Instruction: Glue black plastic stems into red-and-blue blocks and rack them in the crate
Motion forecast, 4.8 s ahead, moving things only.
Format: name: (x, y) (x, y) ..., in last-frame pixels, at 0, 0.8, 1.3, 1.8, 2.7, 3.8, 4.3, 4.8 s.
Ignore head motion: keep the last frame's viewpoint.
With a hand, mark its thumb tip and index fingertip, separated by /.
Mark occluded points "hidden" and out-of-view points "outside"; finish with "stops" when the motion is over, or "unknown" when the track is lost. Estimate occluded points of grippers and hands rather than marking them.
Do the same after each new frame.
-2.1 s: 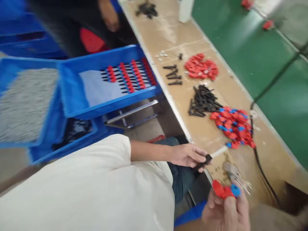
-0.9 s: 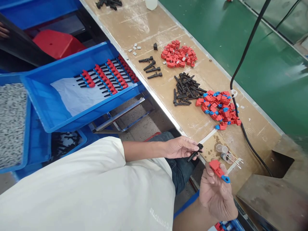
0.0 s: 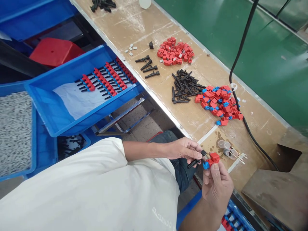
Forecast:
black plastic stem: (197, 158) (197, 159) (197, 155) (200, 158) (201, 180) (206, 158) (212, 156) (216, 178)
red-and-blue plastic block: (211, 160) (211, 160) (205, 158) (204, 164) (199, 188) (208, 171) (211, 173) (213, 194)
left hand: (206, 158)/(201, 159) (207, 160)/(200, 157) (205, 162)/(197, 155) (204, 164)/(200, 161) (190, 193)/(196, 179) (207, 164)/(209, 171) unknown
right hand: (213, 162)/(211, 156) (212, 162)/(211, 156) (205, 159)/(207, 154) (198, 168)/(211, 153) (190, 180)/(201, 182) (213, 169)/(202, 170) (216, 174)/(215, 171) (221, 198)/(208, 195)

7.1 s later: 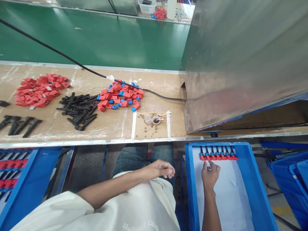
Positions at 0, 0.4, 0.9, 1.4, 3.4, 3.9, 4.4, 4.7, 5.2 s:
black plastic stem: hidden hidden hidden hidden hidden hidden hidden (55, 108) (112, 130)
left hand: (175, 171)/(174, 176) (175, 182)/(172, 181) (150, 173)/(148, 173) (154, 172)/(150, 170) (68, 91)/(67, 86) (69, 96)/(71, 91) unknown
right hand: (206, 162)/(208, 162) (178, 164)/(175, 163) (146, 153)/(148, 153) (146, 154)/(149, 151) unknown

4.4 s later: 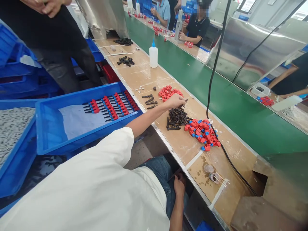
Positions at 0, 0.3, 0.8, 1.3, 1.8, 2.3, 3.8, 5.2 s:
black plastic stem: hidden (189, 135) (197, 169) (197, 169) (197, 166) (195, 163) (208, 168) (209, 174)
wooden glue applicator stick: hidden hidden hidden hidden (220, 180) (218, 178) (221, 182) (213, 190)
right hand: (174, 171)/(175, 172) (167, 175)/(165, 178) (193, 179)/(189, 179) (197, 183)/(198, 182) (219, 181)/(220, 181) (220, 177)/(220, 181) (228, 183)/(223, 185) (215, 195)/(214, 189)

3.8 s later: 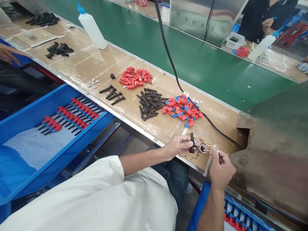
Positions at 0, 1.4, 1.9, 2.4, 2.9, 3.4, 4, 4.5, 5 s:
black plastic stem: (192, 143) (194, 149) (193, 151) (191, 152) (192, 156) (188, 149) (187, 147) (186, 144) (188, 145)
wooden glue applicator stick: (210, 150) (200, 162) (199, 168) (190, 168) (192, 170) (201, 172) (212, 175) (209, 150) (210, 151)
left hand: (196, 143)/(195, 145) (198, 152)/(195, 154) (196, 153)/(195, 157) (195, 154)/(194, 157) (195, 157)/(193, 160) (191, 150)/(191, 153) (189, 148)/(190, 150) (188, 144)/(188, 146) (191, 145)/(190, 148)
right hand: (215, 150)/(213, 152) (203, 166)/(200, 163) (203, 173)/(201, 169) (192, 175)/(189, 173) (194, 177)/(190, 177) unknown

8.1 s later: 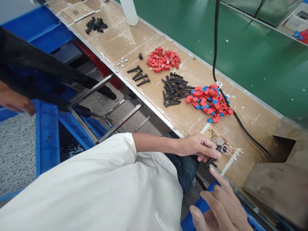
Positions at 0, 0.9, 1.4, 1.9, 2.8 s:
left hand: (227, 157)/(214, 162) (224, 161)/(206, 159) (221, 160)/(210, 162) (216, 156)/(211, 160) (219, 160)/(209, 162)

